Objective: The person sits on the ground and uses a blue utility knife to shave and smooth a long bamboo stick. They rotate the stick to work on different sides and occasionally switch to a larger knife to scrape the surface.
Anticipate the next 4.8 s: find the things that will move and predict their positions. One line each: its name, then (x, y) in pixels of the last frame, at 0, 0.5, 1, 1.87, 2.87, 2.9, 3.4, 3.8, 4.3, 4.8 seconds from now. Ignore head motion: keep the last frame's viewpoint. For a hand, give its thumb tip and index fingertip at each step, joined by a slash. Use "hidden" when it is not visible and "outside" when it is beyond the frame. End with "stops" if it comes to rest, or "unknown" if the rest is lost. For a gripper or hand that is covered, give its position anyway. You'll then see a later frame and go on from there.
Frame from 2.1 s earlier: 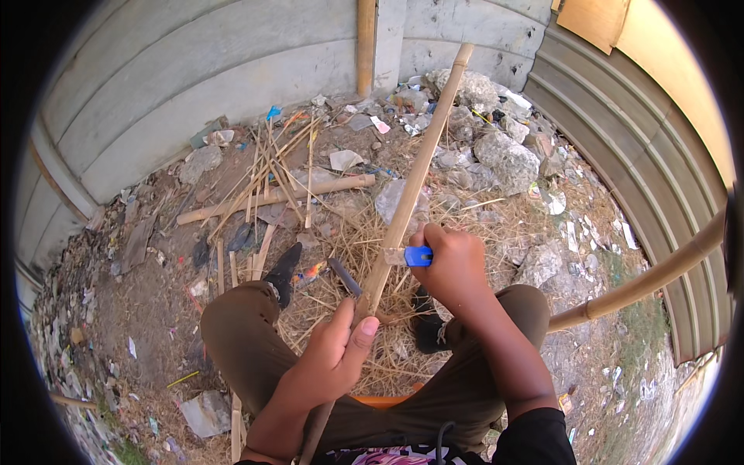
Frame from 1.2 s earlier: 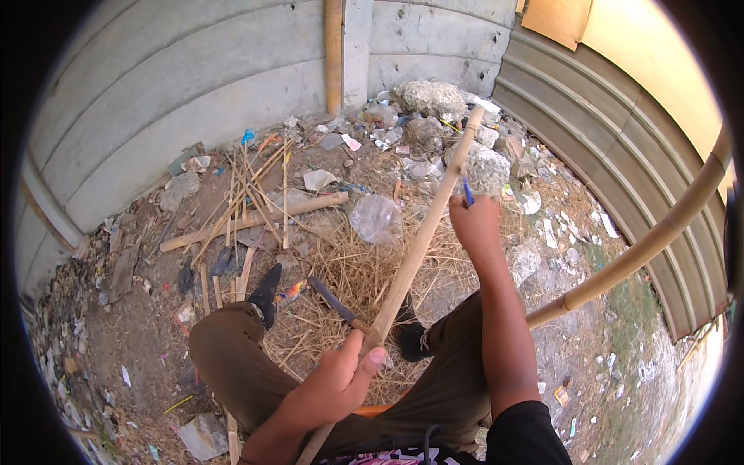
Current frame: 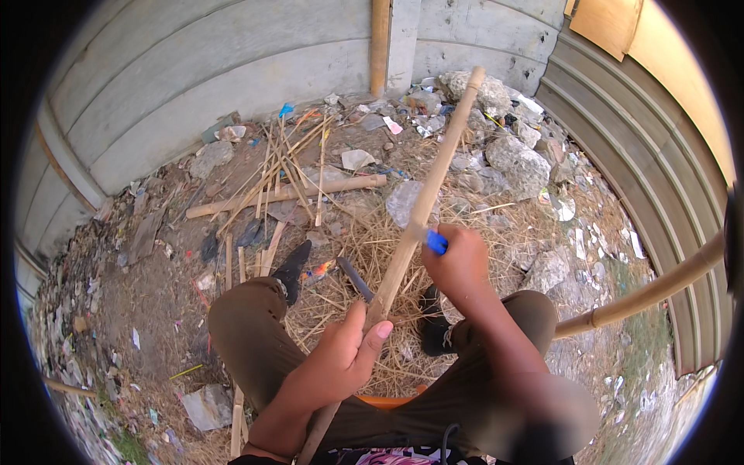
long flat bamboo stick: (401, 258) (423, 261) (420, 257) (414, 247) (433, 263) (434, 264) (443, 275) (449, 263) (385, 242) (393, 248)
blue utility knife: (435, 241) (474, 207) (476, 206) (422, 276) (481, 205) (482, 204) (507, 187) (505, 192) (402, 276) (414, 273)
left hand: (386, 326)/(372, 326) (400, 341)/(380, 344) (395, 330)/(389, 334) (390, 316)/(396, 335) (409, 336)/(403, 344) (409, 335)/(402, 343) (417, 346)/(401, 351) (416, 347)/(401, 353) (375, 305)/(374, 311) (381, 310)/(379, 315)
right hand: (429, 243)/(434, 246) (469, 207)/(477, 226) (464, 209)/(468, 223) (418, 246)/(429, 258) (473, 203)/(480, 214) (474, 203)/(481, 214) (501, 191)/(505, 204) (491, 195)/(498, 214) (396, 279)/(402, 273) (412, 273)/(418, 269)

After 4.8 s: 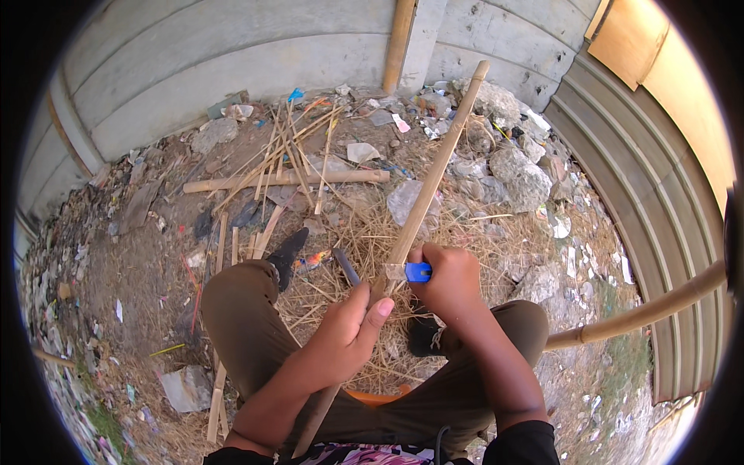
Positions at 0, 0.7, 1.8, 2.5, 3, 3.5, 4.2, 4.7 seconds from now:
long flat bamboo stick: (403, 244) (433, 262) (396, 243) (405, 240) (401, 244) (428, 257) (404, 240) (395, 236)
blue utility knife: (417, 272) (485, 212) (407, 283) (421, 263) (428, 238) (475, 203) (432, 239) (401, 282)
left hand: (387, 305)/(381, 310) (410, 332)/(395, 335) (383, 305)/(377, 304) (388, 308)/(378, 315) (389, 307)/(375, 315) (406, 330)/(391, 334) (387, 305)/(384, 312) (383, 300)/(381, 302)
right hand: (416, 271)/(422, 268) (474, 211)/(480, 223) (401, 262)/(413, 276) (425, 238)/(434, 261) (432, 225)/(438, 242) (472, 208)/(475, 217) (424, 234)/(430, 250) (396, 259)/(407, 278)

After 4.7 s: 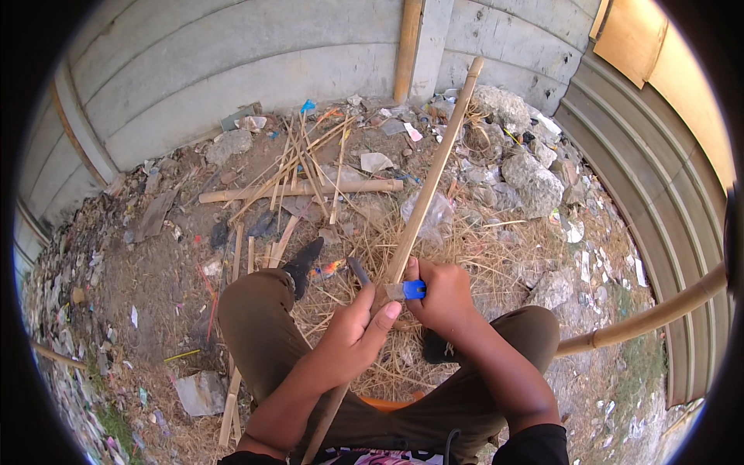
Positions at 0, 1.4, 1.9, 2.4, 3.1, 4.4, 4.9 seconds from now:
long flat bamboo stick: (406, 244) (422, 251) (431, 256) (466, 272) (424, 256) (437, 272) (442, 264)
blue utility knife: (413, 289) (452, 231) (473, 212) (522, 199) (468, 221) (482, 214) (486, 218)
left hand: (395, 306)/(393, 309) (410, 315)/(405, 322) (418, 321)/(405, 327) (435, 351)/(417, 350) (414, 315)/(396, 324) (424, 335)/(404, 335) (425, 331)/(409, 336)
right hand: (408, 267)/(419, 285) (455, 220)/(459, 237) (473, 217)/(473, 222) (516, 205)/(519, 216) (451, 220)/(462, 245) (475, 219)/(479, 231) (474, 224)/(477, 232)

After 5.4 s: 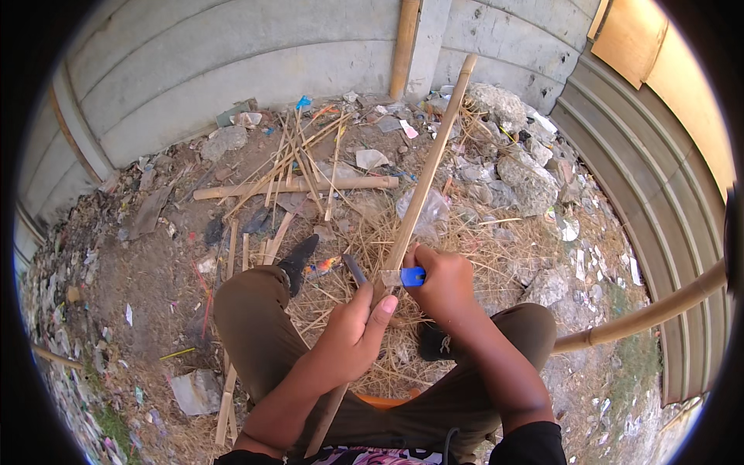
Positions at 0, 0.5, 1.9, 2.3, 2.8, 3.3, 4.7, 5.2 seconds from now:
long flat bamboo stick: (401, 242) (423, 254) (420, 244) (421, 248) (443, 257) (462, 273) (459, 271) (417, 245)
blue utility knife: (412, 277) (459, 220) (432, 253) (438, 240) (480, 202) (522, 203) (509, 198) (432, 254)
left hand: (392, 303)/(389, 301) (409, 321)/(391, 327) (405, 310)/(402, 317) (405, 313)/(405, 324) (427, 329)/(412, 332) (435, 347)/(415, 345) (429, 344)/(413, 349) (406, 304)/(390, 316)
right hand: (407, 268)/(415, 268) (456, 222)/(459, 228) (429, 236)/(439, 251) (434, 234)/(439, 234) (477, 206)/(480, 212) (495, 220)/(509, 233) (501, 201)/(503, 211) (424, 256)/(430, 255)

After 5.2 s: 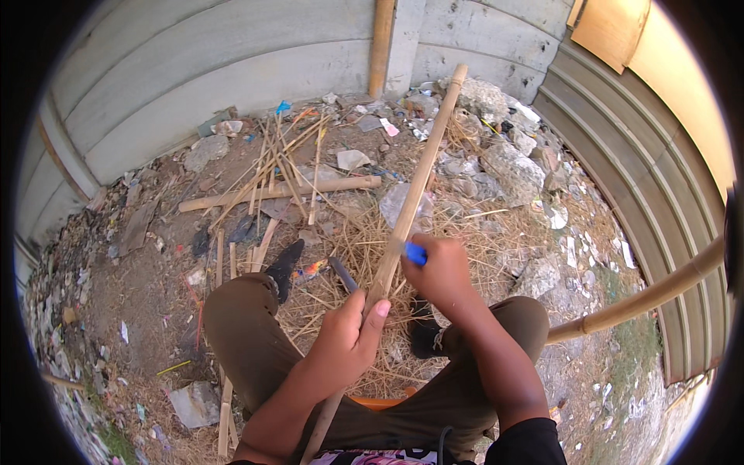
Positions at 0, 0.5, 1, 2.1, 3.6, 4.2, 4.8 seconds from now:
long flat bamboo stick: (395, 244) (423, 275) (409, 255) (458, 267) (414, 255) (337, 249) (300, 266)
blue utility knife: (414, 252) (473, 205) (442, 230) (510, 200) (454, 214) (437, 237) (376, 352)
large dark-bladed knife with wooden handle: (346, 278) (346, 278) (346, 278) (346, 278) (346, 278) (346, 278) (355, 290)
left hand: (387, 305)/(373, 318) (412, 336)/(391, 343) (399, 317)/(383, 322) (428, 353)/(409, 353) (400, 326)/(377, 332) (347, 283)/(345, 269) (323, 191)/(336, 184)
right hand: (405, 254)/(412, 253) (468, 208)/(473, 217) (426, 231)/(434, 242) (498, 195)/(501, 209) (454, 214)/(458, 220) (422, 255)/(434, 261) (359, 326)/(373, 311)

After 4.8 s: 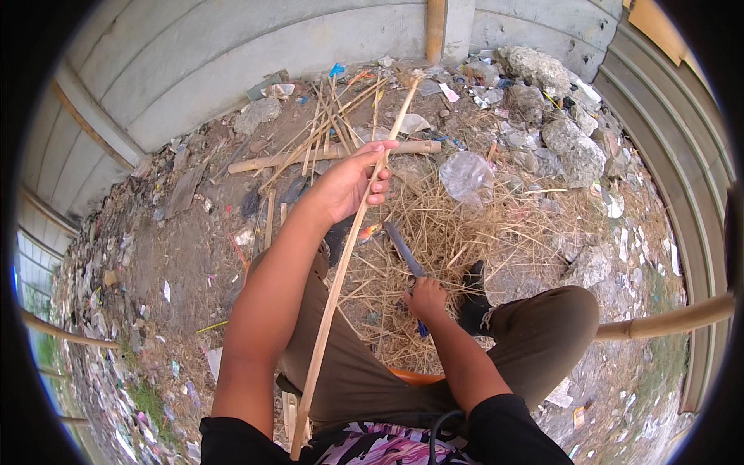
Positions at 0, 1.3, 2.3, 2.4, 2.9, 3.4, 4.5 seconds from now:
long flat bamboo stick: (353, 230) (312, 142) (286, 146) (314, 140) (316, 146) (302, 154) (235, 159)
large dark-bladed knife with wooden handle: (409, 258) (425, 253) (535, 190) (497, 191) (416, 210) (390, 249) (416, 265)
left hand: (382, 152)/(396, 145) (304, 114)/(316, 122) (217, 70)/(253, 94) (260, 66)/(290, 93) (264, 59)/(292, 86) (245, 74)/(274, 94) (158, 118)/(193, 129)
right hand: (407, 294)/(424, 280) (427, 260)/(432, 267) (500, 206)/(501, 221) (481, 214)/(481, 226) (419, 244)/(422, 256) (412, 272)/(421, 280) (432, 276)/(444, 270)

